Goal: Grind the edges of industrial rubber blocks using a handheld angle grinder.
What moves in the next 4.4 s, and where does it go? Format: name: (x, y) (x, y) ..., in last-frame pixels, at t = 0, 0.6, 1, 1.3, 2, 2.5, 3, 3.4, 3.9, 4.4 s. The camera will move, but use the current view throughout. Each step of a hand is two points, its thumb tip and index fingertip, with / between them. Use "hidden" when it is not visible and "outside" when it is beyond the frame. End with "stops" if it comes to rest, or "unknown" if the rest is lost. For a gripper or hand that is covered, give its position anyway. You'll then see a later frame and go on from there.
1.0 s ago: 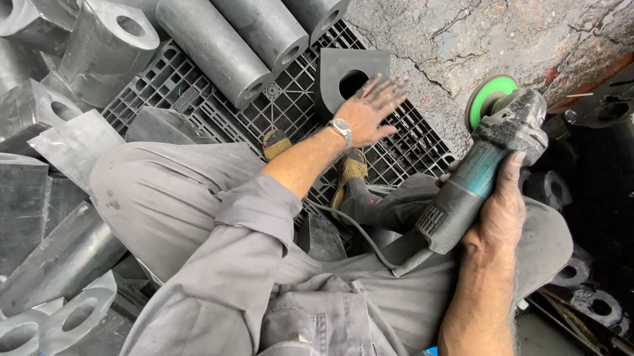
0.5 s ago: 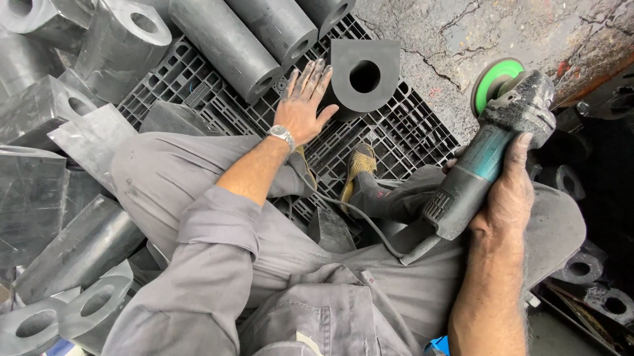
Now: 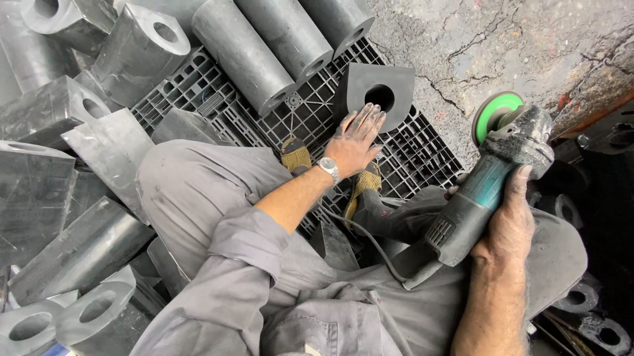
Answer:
teal angle grinder with green disc: (485, 183) (482, 186) (497, 205) (499, 191) (492, 194) (492, 194) (494, 175) (520, 155) (429, 118) (370, 77)
dark D-shaped rubber block: (374, 101) (380, 104) (391, 124) (385, 115) (381, 102) (379, 96) (383, 97) (395, 83) stops
left hand: (380, 149)/(381, 115) (403, 107)/(383, 94) (381, 83)/(367, 95) (412, 103)/(409, 82) (401, 150)/(431, 143) (404, 146)/(433, 132) (391, 129)/(396, 97) (379, 63)/(365, 45) (327, 111)/(319, 92) (312, 99)/(308, 107)
right hand: (529, 172)/(483, 165) (521, 173)/(478, 168) (540, 202)/(488, 189) (541, 186)/(495, 180) (535, 185)/(484, 181) (530, 189)/(479, 183) (538, 166)/(483, 162) (527, 144)/(508, 134) (420, 114)/(424, 113) (364, 88)/(365, 90)

